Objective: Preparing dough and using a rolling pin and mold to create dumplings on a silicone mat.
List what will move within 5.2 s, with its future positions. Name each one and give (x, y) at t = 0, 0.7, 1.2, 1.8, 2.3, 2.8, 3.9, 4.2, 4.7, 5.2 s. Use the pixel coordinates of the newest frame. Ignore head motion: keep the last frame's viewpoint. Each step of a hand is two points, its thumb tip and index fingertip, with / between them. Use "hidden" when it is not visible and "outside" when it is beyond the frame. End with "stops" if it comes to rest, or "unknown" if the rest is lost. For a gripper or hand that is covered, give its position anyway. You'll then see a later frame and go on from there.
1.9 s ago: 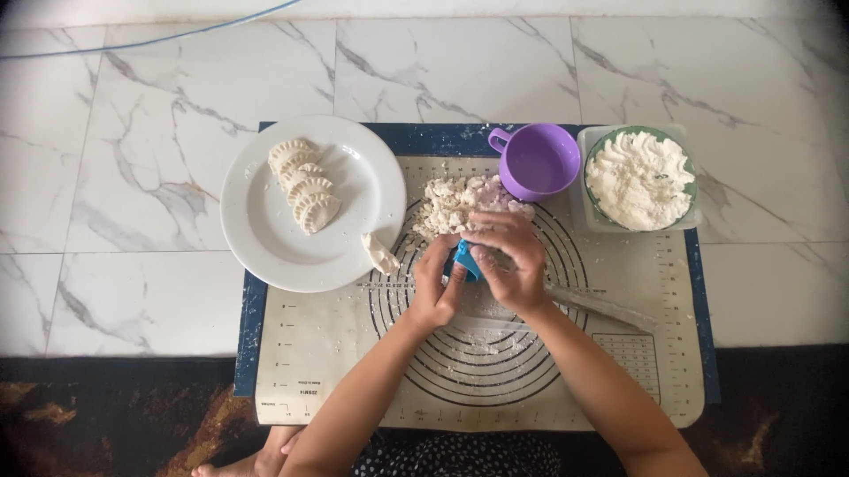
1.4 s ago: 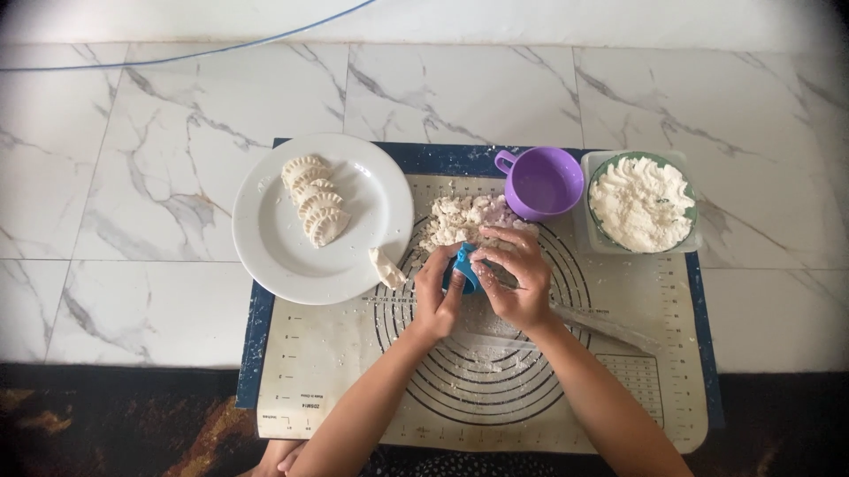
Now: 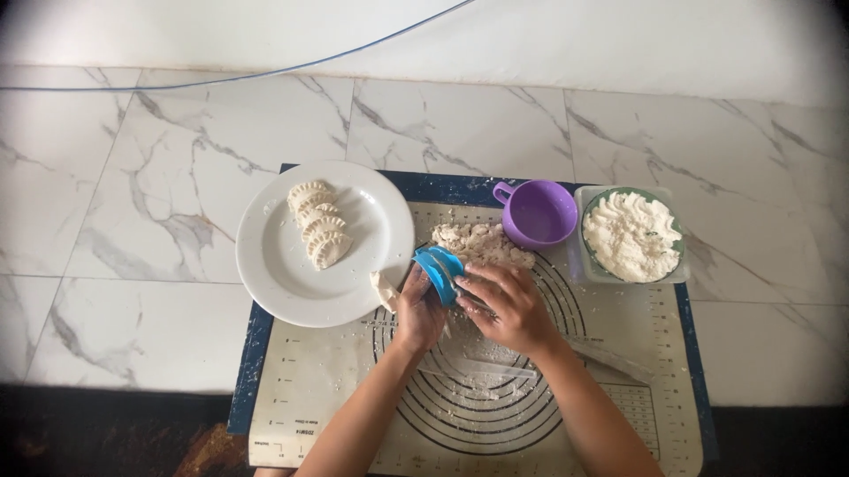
blue dumpling mold: (439, 272) (442, 271) (453, 274) (454, 279) (455, 281) (472, 265) (477, 252) (480, 255) (469, 247) (473, 254)
crimped white dumpling: (442, 270) (446, 271) (456, 273) (458, 285) (455, 290) (463, 271) (473, 271) (477, 276) (465, 272) (475, 284)
left hand: (431, 275)/(433, 250) (428, 269)/(433, 250) (462, 290)/(465, 248) (455, 306)/(464, 251) (446, 314)/(466, 249) (447, 265)/(456, 250) (455, 268)/(465, 263) (461, 270)/(471, 264) (444, 264)/(453, 257) (458, 269)/(462, 264)
right hand: (463, 299)/(462, 288) (468, 294)/(470, 294) (468, 285)/(475, 270) (475, 285)/(477, 285) (483, 282)/(482, 288) (505, 263)/(504, 268) (462, 284)/(482, 263) (460, 286)/(482, 267) (465, 293)/(475, 268) (462, 293)/(466, 278)

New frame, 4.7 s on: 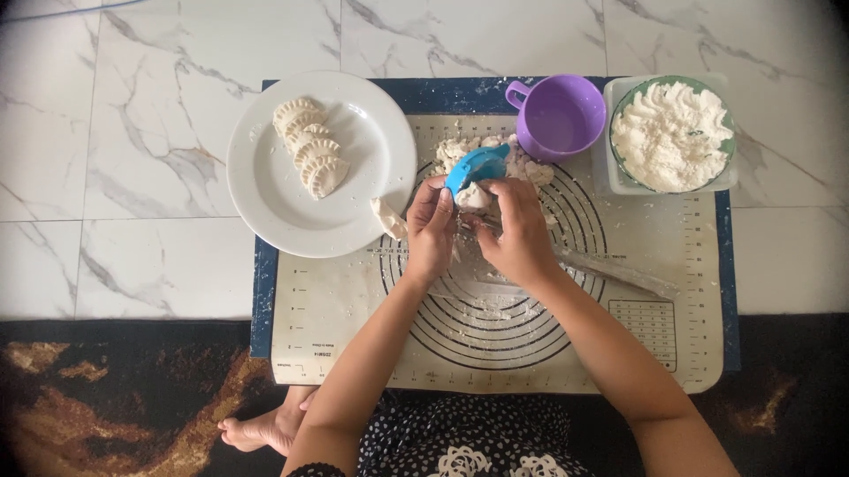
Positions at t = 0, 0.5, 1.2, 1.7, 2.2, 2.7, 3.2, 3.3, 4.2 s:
blue dumpling mold: (476, 168) (480, 176) (481, 183) (490, 196) (478, 186) (478, 184) (466, 174) (463, 176) (442, 192)
crimped white dumpling: (472, 197) (484, 211) (487, 208) (495, 213) (489, 206) (491, 209) (505, 196) (500, 196) (412, 202)
left hand: (447, 190)/(458, 182) (463, 196)/(468, 189) (460, 199)/(463, 195) (468, 209)/(471, 203) (457, 204)/(458, 199) (459, 204)/(459, 200) (437, 189)/(436, 179) (435, 187)/(429, 175) (398, 203)/(393, 198)
right hand: (474, 221)/(483, 192) (469, 222)/(473, 205) (469, 220)/(477, 212) (478, 229)/(480, 215) (468, 226)/(476, 213) (467, 216)/(476, 207) (482, 207)/(485, 190) (488, 202)/(484, 181) (488, 200)/(497, 160)

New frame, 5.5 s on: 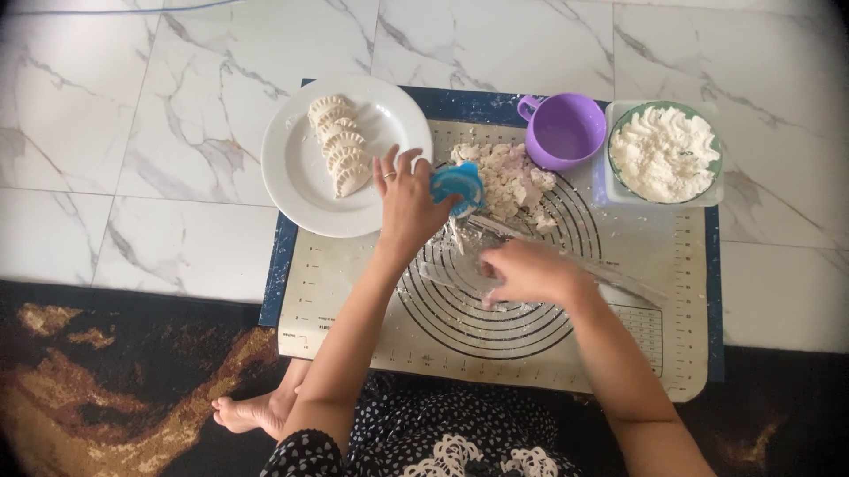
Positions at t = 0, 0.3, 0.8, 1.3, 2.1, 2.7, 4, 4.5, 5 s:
blue dumpling mold: (458, 188) (455, 172) (463, 172) (464, 177) (471, 195) (475, 192) (453, 175) (461, 176) (459, 180)
clear plastic knife: (475, 282) (472, 289) (511, 242) (490, 159) (482, 176) (481, 181) (489, 170) stops
left hand: (460, 201)/(432, 179) (477, 170)/(458, 168) (433, 152)/(442, 151) (428, 148)/(461, 166) (470, 174)/(493, 182) (473, 177)/(500, 182) (455, 176)/(452, 168) (464, 174)/(461, 168) (465, 178)/(461, 174)
right hand: (488, 298)/(489, 278) (487, 295)/(490, 287) (521, 241)/(497, 229) (496, 173)/(495, 152) (491, 197)/(481, 173) (490, 205)/(481, 180) (517, 193)/(501, 177) (520, 191)/(504, 175) (511, 196)/(500, 189)

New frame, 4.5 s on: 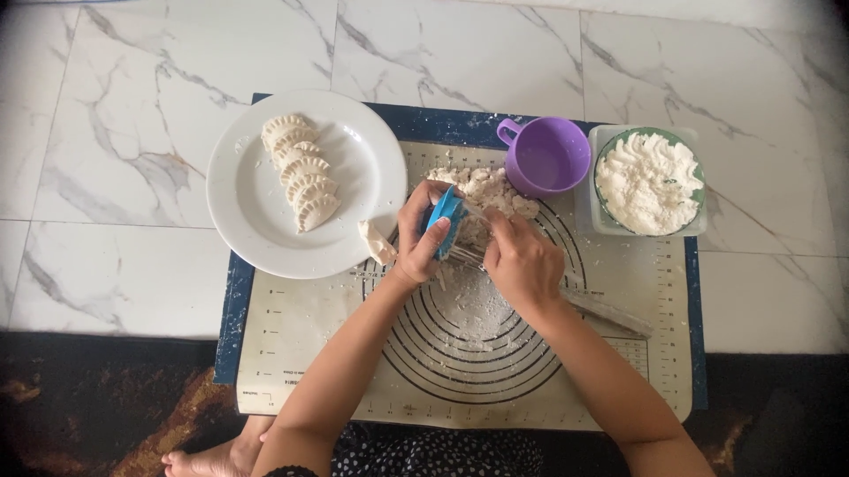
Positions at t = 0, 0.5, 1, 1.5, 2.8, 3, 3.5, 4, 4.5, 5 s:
clear plastic knife: (482, 221) (482, 221) (480, 224) (469, 228) (486, 236) (462, 249) (454, 260) (454, 264) (449, 257) (443, 255)
left hand: (451, 222)/(446, 212) (451, 228)/(446, 219) (446, 227)/(442, 216) (428, 213)/(429, 207) (418, 223)/(425, 215) (428, 222)/(439, 217) (445, 231)/(446, 224) (455, 243)/(444, 238) (449, 230)/(443, 230) (440, 207)/(440, 211)
right hand: (508, 229)/(491, 211) (499, 235)/(487, 227) (503, 234)/(488, 217) (490, 239)/(478, 230) (481, 234)/(500, 247) (462, 248)/(475, 261) (457, 261)/(458, 261) (461, 271)/(445, 266) (469, 263)/(446, 253) (472, 259)/(451, 250)

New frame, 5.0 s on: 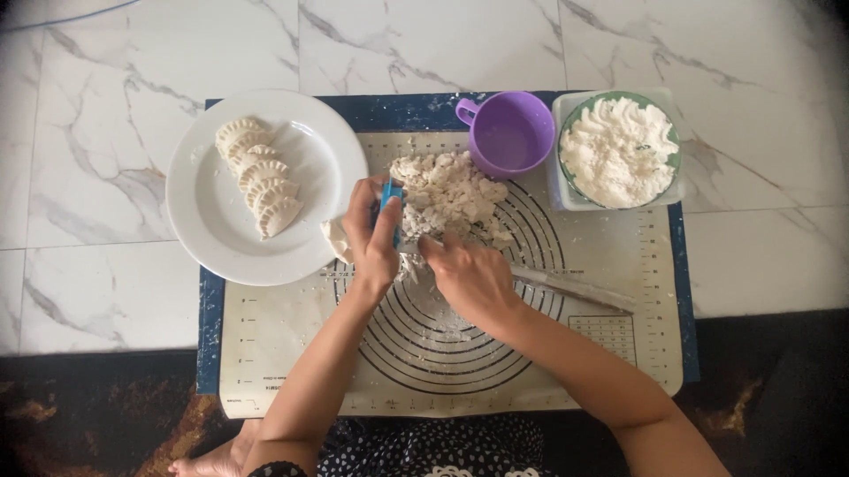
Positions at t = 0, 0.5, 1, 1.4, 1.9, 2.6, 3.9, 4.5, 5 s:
clear plastic knife: (417, 246) (516, 273) (514, 269) (511, 269) (506, 268) (517, 259) (415, 247) stops
left hand: (396, 199)/(400, 202) (383, 193)/(391, 208) (384, 195)/(389, 214) (383, 194)/(390, 212) (385, 193)/(394, 209) (388, 193)/(395, 203) (384, 215)/(397, 215) (381, 214)/(387, 211) (402, 224)/(391, 220)
right hand: (447, 248)/(425, 240) (447, 243)/(421, 238) (440, 244)/(415, 238) (435, 243)/(413, 238) (437, 240)/(414, 237) (446, 226)/(430, 218) (422, 250)/(424, 245) (421, 254)/(416, 256) (425, 257)/(411, 253)

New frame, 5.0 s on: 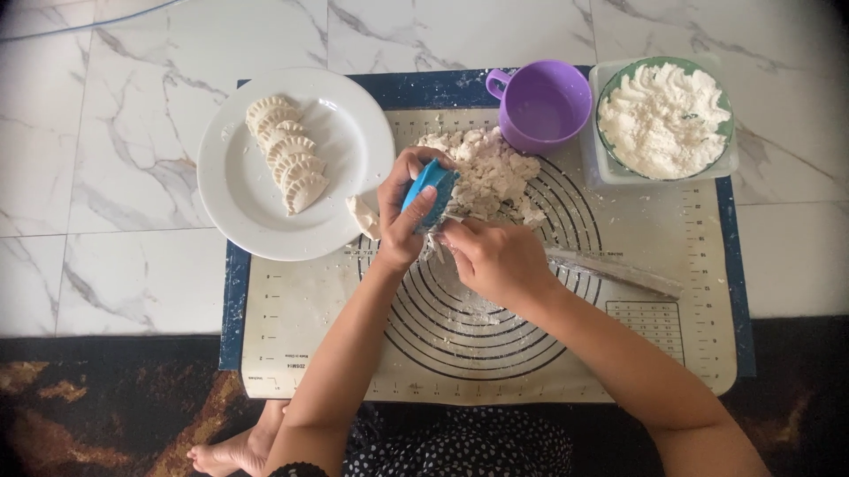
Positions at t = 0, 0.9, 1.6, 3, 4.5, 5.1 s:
clear plastic knife: (442, 228) (559, 229) (566, 228) (458, 200) (446, 217) (445, 217)
left hand: (435, 193)/(424, 191) (438, 182)/(424, 184) (435, 178)/(426, 182) (419, 164)/(425, 167) (417, 170)/(417, 171) (418, 170)/(416, 174)
right hand: (458, 234)/(443, 230) (448, 217)/(461, 198) (452, 202)/(465, 178) (474, 199)/(463, 190) (461, 221)/(459, 219) (459, 220)/(456, 215)

